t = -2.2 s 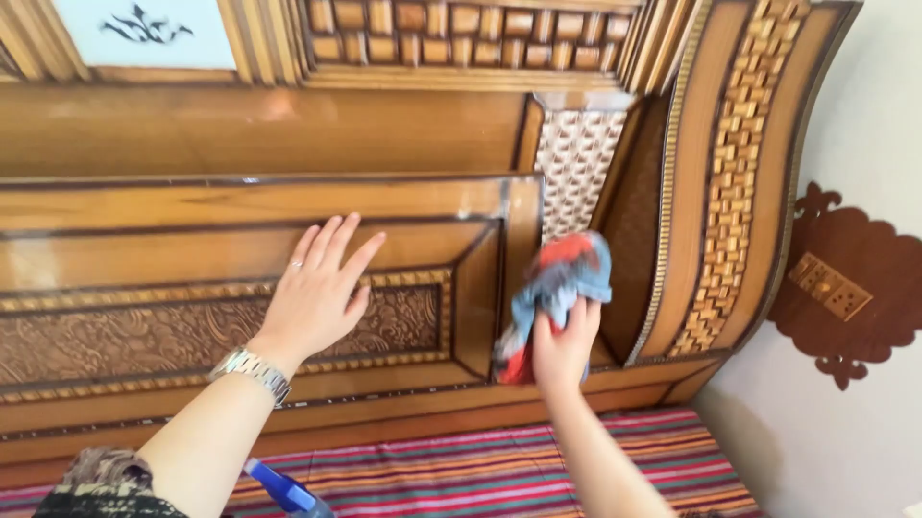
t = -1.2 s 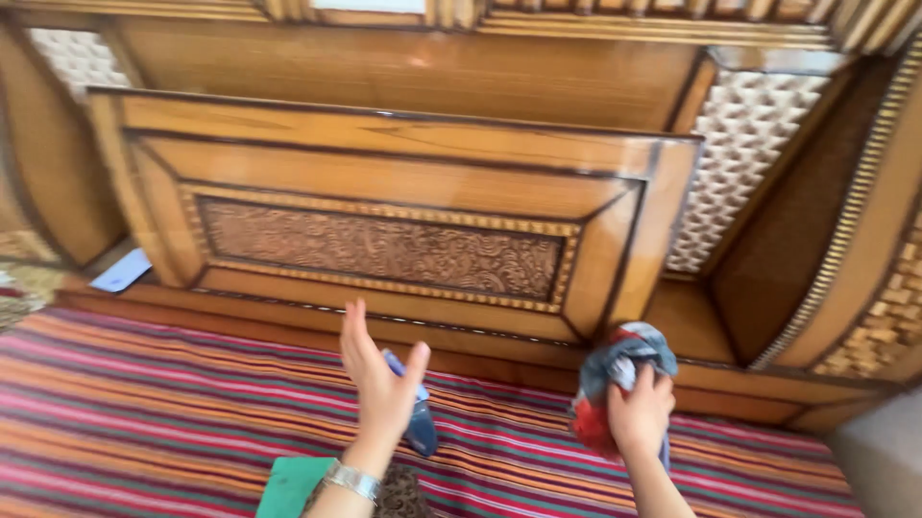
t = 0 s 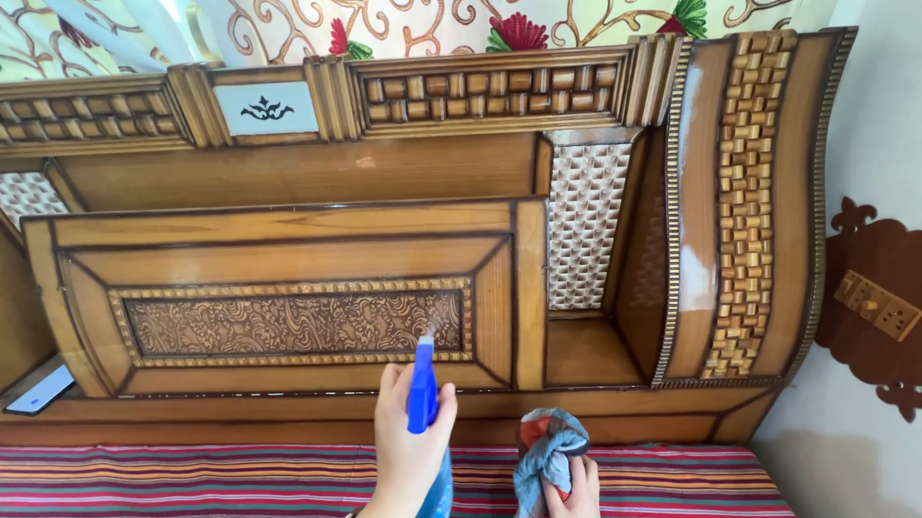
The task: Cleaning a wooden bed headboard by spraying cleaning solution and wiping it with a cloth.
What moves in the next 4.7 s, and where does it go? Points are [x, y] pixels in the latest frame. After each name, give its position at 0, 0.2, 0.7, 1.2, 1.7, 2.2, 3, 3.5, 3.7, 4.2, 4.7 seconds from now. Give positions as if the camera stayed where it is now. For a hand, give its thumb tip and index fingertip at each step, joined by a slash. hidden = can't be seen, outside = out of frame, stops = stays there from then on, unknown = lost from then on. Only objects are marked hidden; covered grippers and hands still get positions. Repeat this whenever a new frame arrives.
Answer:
blue-grey and red cloth: [551, 448] [551, 451] [511, 213] [506, 228] [507, 233] [526, 234] [426, 235] [515, 232] [535, 231] [382, 219] [443, 224]
spray bottle with blue trigger: [429, 439] [413, 446] [341, 440] [294, 477] stops
left hand: [450, 386]/[436, 403] [439, 418]/[429, 417] [356, 406]/[351, 386] [312, 438]/[294, 405] [286, 421]/[264, 341] [359, 298]/[329, 225] [356, 302]/[335, 228] [325, 273]/[302, 233] [311, 264]/[284, 236] stops

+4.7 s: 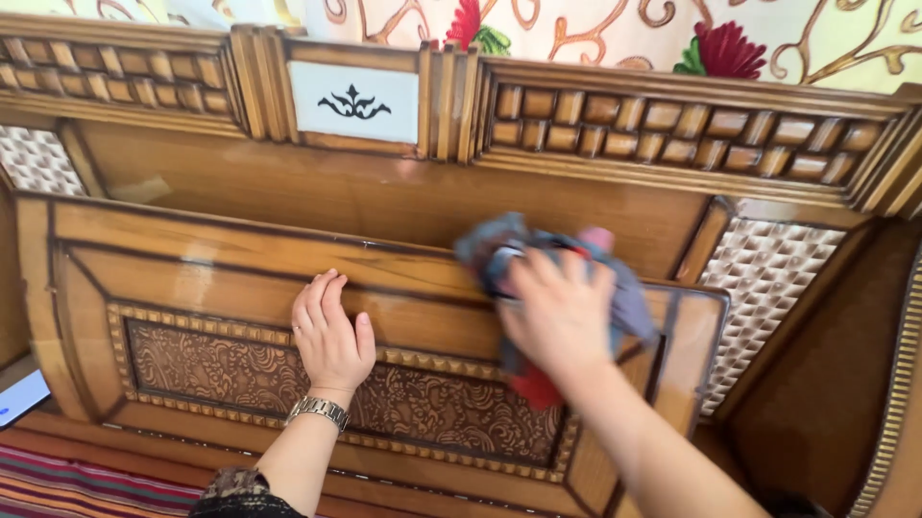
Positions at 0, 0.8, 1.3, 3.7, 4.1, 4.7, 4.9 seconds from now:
blue-grey and red cloth: [559, 295] [464, 281] [643, 317] [479, 382] [652, 417] [500, 407] [466, 402]
right hand: [515, 310]/[516, 269] [401, 275]/[400, 248] [606, 326]/[617, 297] [434, 381]/[429, 363] [610, 412]/[621, 399] [426, 403]/[427, 377] [384, 393]/[389, 371]

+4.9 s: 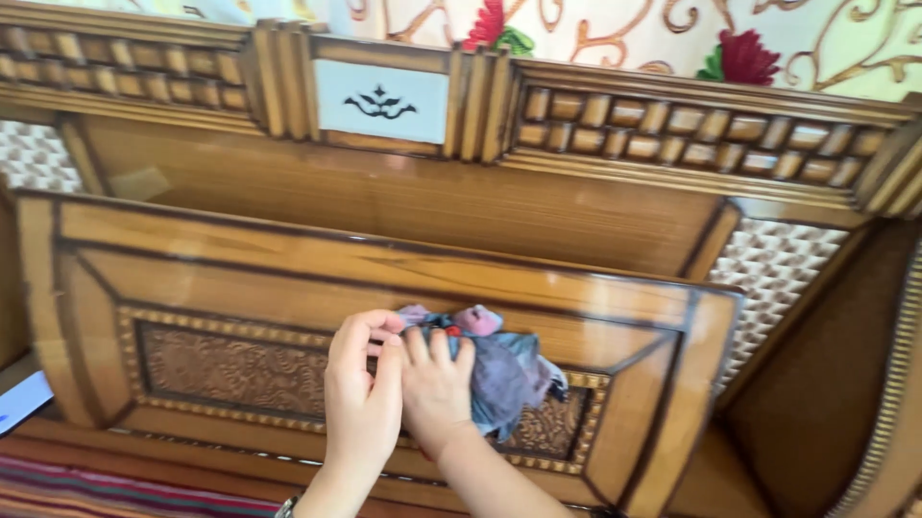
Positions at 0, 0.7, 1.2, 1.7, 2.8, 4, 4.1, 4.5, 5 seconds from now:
blue-grey and red cloth: [475, 367] [638, 450] [665, 338] [621, 500] [630, 479] [622, 513] outside [600, 431] [487, 403]
left hand: [389, 345]/[402, 331] [475, 375]/[474, 345] [513, 378]/[531, 297] [533, 380]/[530, 295] [527, 379]/[534, 295] [526, 377]/[534, 294] [526, 378]/[532, 296] [482, 363]/[493, 306] [398, 336]/[406, 337]
right hand: [396, 359]/[400, 339] [600, 439]/[615, 430] [609, 327]/[631, 313] [556, 504]/[584, 477] [572, 477]/[586, 460] [598, 513]/[599, 496] [590, 516]/[587, 514] [582, 461]/[601, 423] [427, 407]/[423, 403]

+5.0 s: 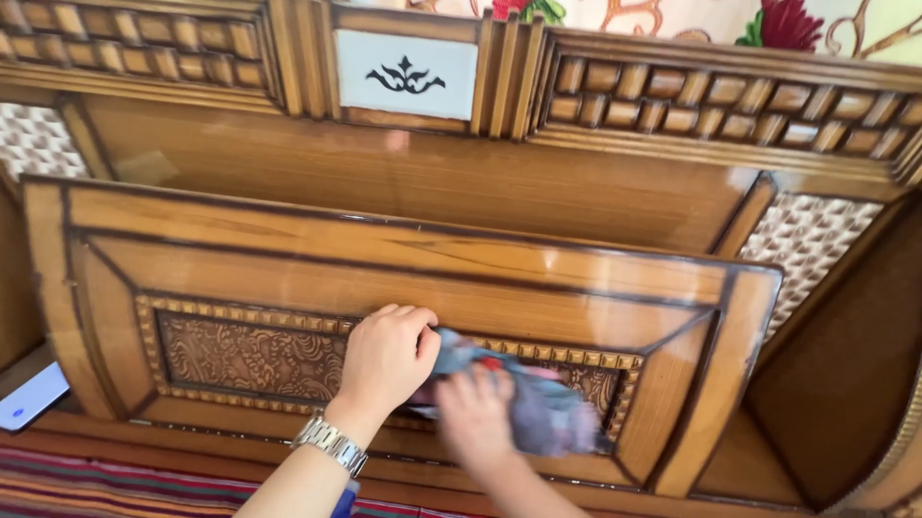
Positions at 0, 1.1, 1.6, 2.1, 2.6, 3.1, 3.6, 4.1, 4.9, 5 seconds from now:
blue-grey and red cloth: [511, 396] [607, 402] [432, 408] [550, 436] [591, 402] [431, 408] [557, 455] [589, 371] [622, 380] [610, 394]
left hand: [423, 331]/[430, 331] [443, 321]/[424, 355] [451, 325]/[427, 347] [439, 335]/[424, 350] [434, 331]/[423, 350] [427, 334]/[424, 355] [423, 333]/[416, 358] [413, 332]/[424, 329] [408, 330]/[405, 292] [410, 333]/[408, 295]
right hand: [450, 401]/[446, 398] [568, 399]/[571, 375] [386, 420]/[384, 384] [514, 464]/[523, 442] [547, 399]/[567, 374] [366, 419]/[365, 383] [514, 491]/[509, 487] [540, 382]/[530, 346] [606, 397]/[610, 370] [595, 409]/[602, 394]

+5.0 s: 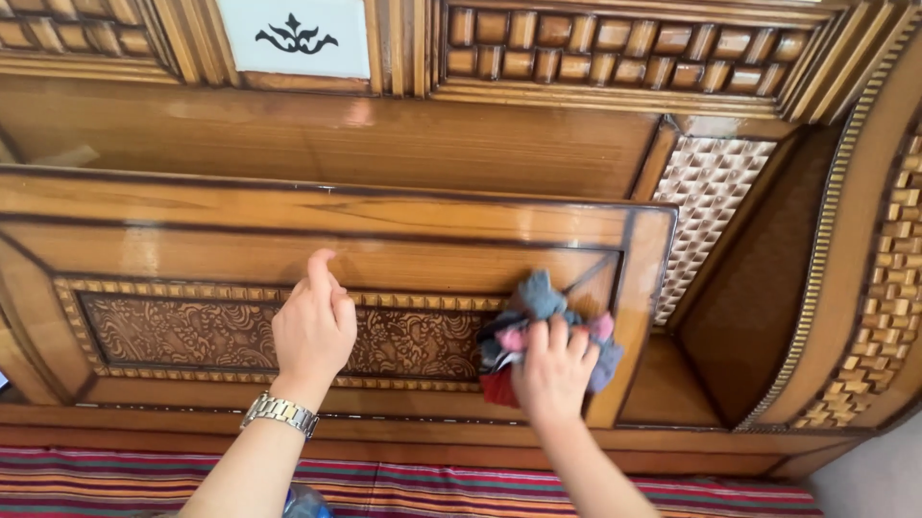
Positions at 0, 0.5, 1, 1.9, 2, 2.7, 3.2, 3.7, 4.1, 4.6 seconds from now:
blue-grey and red cloth: [545, 338] [532, 397] [360, 376] [525, 410] [528, 437] outside outside [655, 482] [559, 499] [525, 488]
spray bottle with blue trigger: [304, 504] [304, 504] [282, 501] outside stops
left hand: [337, 293]/[334, 257] [337, 377]/[320, 336] [271, 451]/[271, 411] [273, 424]/[240, 377] [325, 435]/[300, 382] [620, 500]/[626, 420] outside/[717, 490] outside/[617, 460] [549, 516]/[489, 461] outside/[509, 470]
right hand: [532, 354]/[536, 339] [505, 424]/[503, 391] [304, 391]/[301, 376] [514, 409]/[516, 388] [514, 415]/[514, 398] [712, 488]/[691, 437] [746, 482]/[736, 425] [650, 426]/[650, 388] [556, 481]/[537, 443] [534, 489]/[495, 478]

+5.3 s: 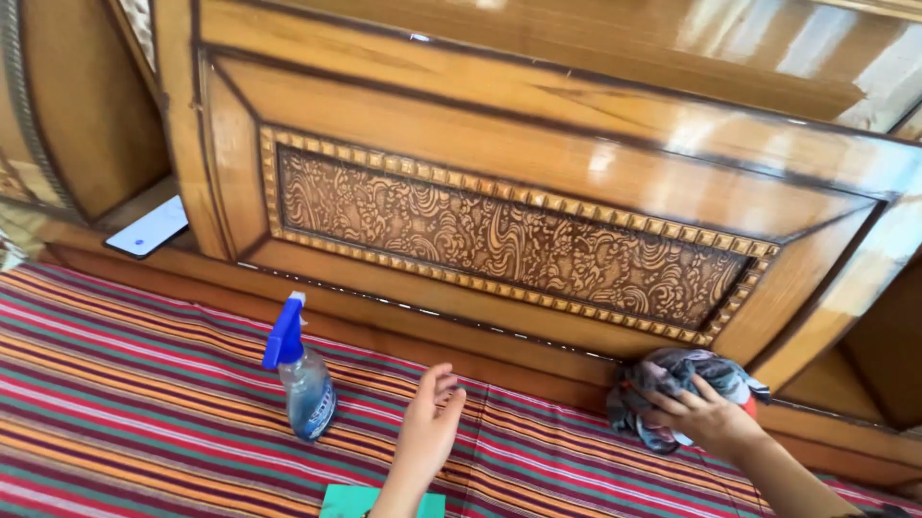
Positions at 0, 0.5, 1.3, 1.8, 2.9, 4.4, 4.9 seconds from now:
blue-grey and red cloth: [680, 391] [458, 340] [696, 407] [469, 349] [453, 357] [880, 219] [609, 157]
left hand: [462, 394]/[454, 373] [434, 374]/[435, 361] [485, 373]/[478, 352] [424, 346]/[422, 334] [406, 351]/[411, 339] unknown
right hand: [689, 424]/[640, 414] [454, 380]/[430, 368] [686, 445]/[656, 421] [448, 378]/[427, 361] [438, 382]/[419, 373] [865, 250]/[905, 209] [578, 204]/[577, 153]

